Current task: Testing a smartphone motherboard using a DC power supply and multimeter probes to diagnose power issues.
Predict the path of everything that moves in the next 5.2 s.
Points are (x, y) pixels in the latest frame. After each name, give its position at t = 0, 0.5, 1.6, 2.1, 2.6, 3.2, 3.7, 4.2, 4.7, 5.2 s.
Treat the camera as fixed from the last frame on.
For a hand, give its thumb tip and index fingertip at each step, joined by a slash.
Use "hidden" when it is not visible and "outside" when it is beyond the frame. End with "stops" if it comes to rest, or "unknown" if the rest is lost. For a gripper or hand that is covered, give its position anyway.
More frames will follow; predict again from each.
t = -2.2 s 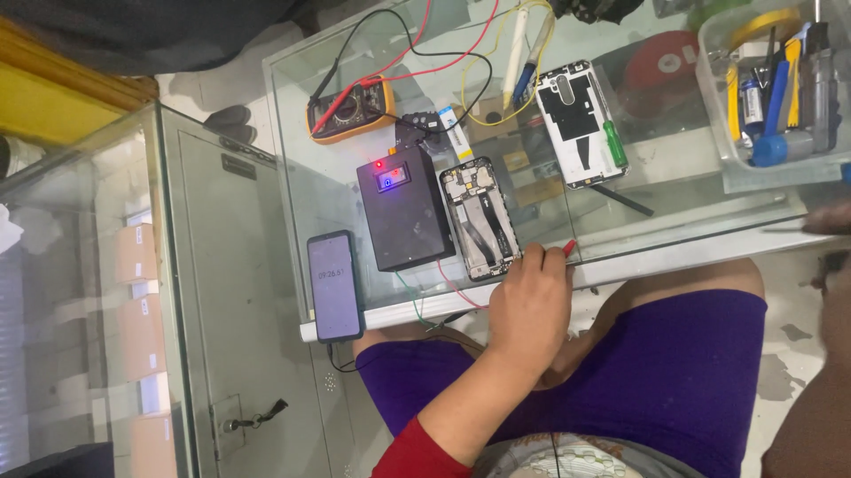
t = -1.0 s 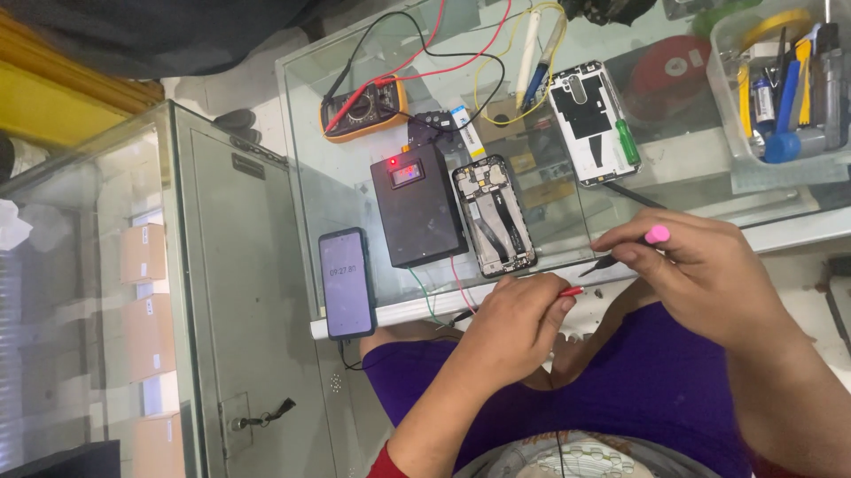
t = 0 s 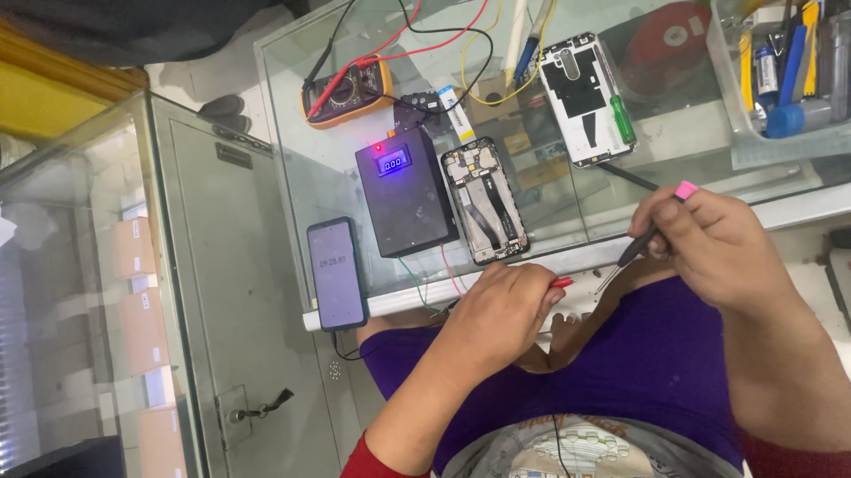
pink-capped black screwdriver: (640, 243) (629, 242) (598, 266) (594, 268) (628, 255) (619, 242) (613, 233) (577, 205) (542, 182) (520, 142)
yellow-capped black screwdriver: hidden hidden hidden hidden hidden hidden (483, 358) (395, 303) (451, 250) (428, 240)
red alligator clip lead: (561, 283) (562, 287) (571, 282) (566, 284) (585, 282) (587, 260) (580, 253) (548, 221) (523, 208) (508, 175)
black alligator clip with green lead: (453, 306) (453, 306) (453, 306) (453, 306) (453, 306) (445, 304) (443, 306) (438, 310) (465, 228) (449, 221)
left hand: (558, 292)/(543, 296) (560, 296)/(544, 298) (564, 290)/(540, 299) (567, 293)/(543, 289) (433, 334)/(414, 362) (474, 319)/(459, 304) (490, 364)/(489, 348) (422, 302)/(419, 298) (459, 245)/(472, 234) (442, 231)/(431, 219)
right hand: (661, 199)/(639, 231) (641, 201)/(623, 232) (591, 260)/(587, 269) (580, 273)/(579, 279) (616, 245)/(609, 257) (618, 232)/(613, 238) (601, 233)/(597, 234) (580, 214)/(574, 199) (544, 184)/(539, 175) (525, 145)/(519, 138)

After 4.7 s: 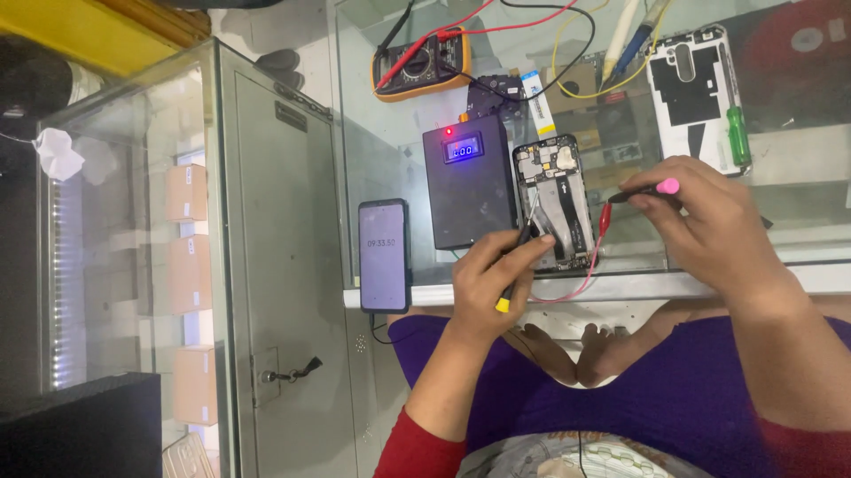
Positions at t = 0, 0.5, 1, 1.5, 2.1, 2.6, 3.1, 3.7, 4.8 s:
pink-capped black screwdriver: (633, 194) (611, 145) (630, 160) (625, 160) (625, 162) (625, 163) (628, 161) (625, 164) (595, 169)
yellow-capped black screwdriver: (519, 255) (492, 238) (535, 215) (530, 212) (541, 210) (543, 211) (543, 211) (543, 210) (509, 220)
red alligator clip lead: (605, 219) (589, 180) (596, 182) (589, 180) (589, 185) (589, 185) (591, 183) (590, 186) (563, 191)
black alligator clip with green lead: (535, 231) (516, 218) hidden hidden hidden hidden hidden hidden (519, 207)
left hand: (527, 250)/(548, 242) (510, 232)/(498, 217) (542, 219)/(553, 206) (532, 219)/(531, 212) (541, 217)/(543, 210) (547, 217)/(549, 209) (546, 217)/(550, 211) (543, 219)/(546, 214) (509, 225)/(512, 220)
right hand: (635, 197)/(630, 185) (617, 148)/(610, 140) (627, 173)/(615, 158) (624, 180)/(608, 158) (625, 178)/(608, 163) (626, 179)/(607, 163) (629, 173)/(609, 162) (628, 180)/(609, 163) (601, 185)/(578, 167)

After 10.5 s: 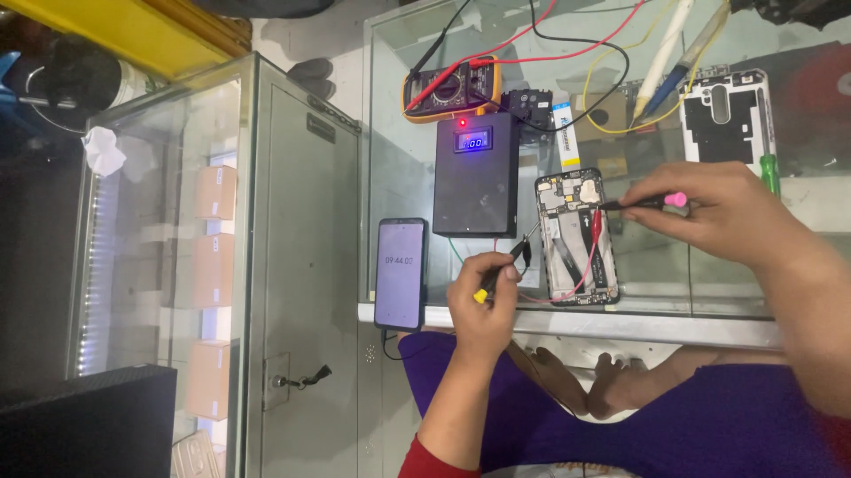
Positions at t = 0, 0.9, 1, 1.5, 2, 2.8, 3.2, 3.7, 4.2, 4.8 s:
pink-capped black screwdriver: (634, 203) (623, 208) (623, 208) (617, 210) (618, 211) (619, 210) (619, 210) (619, 211) (625, 210) (627, 207)
yellow-capped black screwdriver: (507, 263) (533, 253) (537, 250) (536, 248) (538, 245) (540, 245) (540, 244) (540, 245) (533, 249) (539, 245)
black alligator clip with green lead: (527, 252) (543, 239) (546, 236) stops
left hand: (508, 270)/(510, 263) (533, 259)/(534, 252) (538, 256)/(539, 250) (539, 252)/(539, 247) (540, 250)/(542, 246) stops
right hand: (632, 219)/(623, 204) (622, 224)/(609, 205) (622, 222)/(606, 204) (623, 224)/(604, 208) (622, 224)/(604, 208) (622, 225)/(604, 209) (622, 225)/(604, 210) (620, 226)/(604, 210) (625, 224)/(607, 206) (629, 221)/(610, 203)

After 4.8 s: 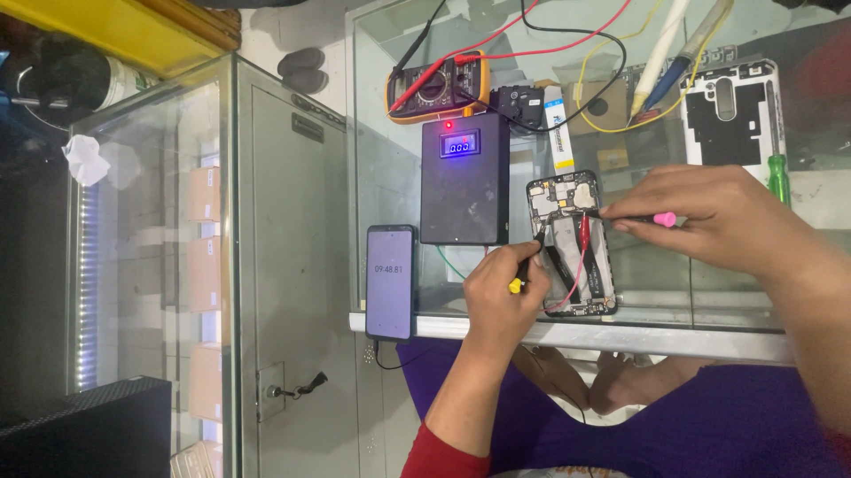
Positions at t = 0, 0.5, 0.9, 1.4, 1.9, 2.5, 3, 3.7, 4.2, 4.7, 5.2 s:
pink-capped black screwdriver: (622, 216) (622, 214) (619, 219) (616, 220) (617, 220) (628, 218) (629, 218) (627, 216) (623, 215) (621, 215) (608, 313)
yellow-capped black screwdriver: (531, 255) (531, 254) (531, 255) (532, 255) (532, 254) (504, 296) (500, 291) (501, 288) (511, 279) (510, 277) (499, 280)
red alligator clip lead: (585, 230) (585, 229) (582, 234) (580, 234) (580, 235) (590, 240) (592, 242) (591, 240) (587, 237) (586, 237) (580, 287)
black alligator clip with green lead: (541, 240) (541, 240) (541, 241) (542, 240) (543, 240) (522, 280) (516, 278) (518, 275) (525, 264) (524, 262) (517, 266)
left hand: (533, 259)/(534, 250) (531, 259)/(532, 250) (532, 260)/(533, 252) (533, 260)/(534, 251) (534, 260)/(535, 251) (506, 305)/(507, 295) (502, 299)/(506, 290) (503, 296)/(504, 283) (514, 288)/(514, 272) (512, 284)/(510, 272) (493, 306)/(504, 281)
right hand: (624, 232)/(605, 213) (625, 230)/(605, 211) (620, 236)/(603, 219) (617, 237)/(598, 218) (620, 236)/(598, 217) (628, 231)/(613, 216) (629, 231)/(619, 217) (628, 230)/(616, 215) (625, 230)/(611, 213) (623, 229)/(608, 212) (614, 327)/(595, 302)

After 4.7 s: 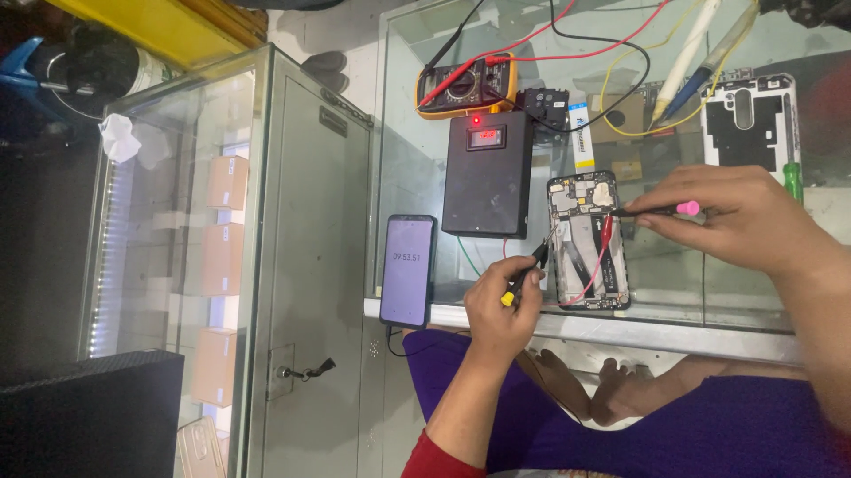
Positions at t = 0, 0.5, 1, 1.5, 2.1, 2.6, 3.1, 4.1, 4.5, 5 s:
pink-capped black screwdriver: (642, 211) (627, 300) (544, 285) (529, 317) (549, 333) (545, 343) (487, 368) (520, 269) (528, 259) (538, 247)
yellow-capped black screwdriver: (529, 267) (522, 264) (581, 314) (578, 311) (588, 309) (584, 309) (617, 309) (634, 239) stops
red alligator clip lead: (606, 231) (600, 275) (559, 297) (525, 315) (530, 315) (529, 321) (485, 348) (551, 256) (550, 257) (559, 239)
black alligator clip with green lead: (544, 254) (540, 251) (568, 283) (567, 283) (579, 276) (573, 276) (585, 283) (590, 234) stops
left hand: (531, 274)/(529, 263) (515, 288)/(526, 266) (598, 355)/(606, 323) (585, 380)/(597, 343) (566, 381)/(520, 328) (539, 347)/(565, 329) (497, 380)/(505, 366) (525, 272)/(529, 249) (527, 263)/(535, 251) (542, 248)/(544, 237)
right hand: (643, 225)/(630, 207) (633, 314)/(615, 289) (567, 334)/(564, 338) (617, 323)/(567, 321) (586, 317)/(545, 317) (588, 317)/(577, 354) (618, 320)/(623, 291) (629, 255)/(623, 239) (631, 261)/(626, 240) (635, 260)/(621, 237)

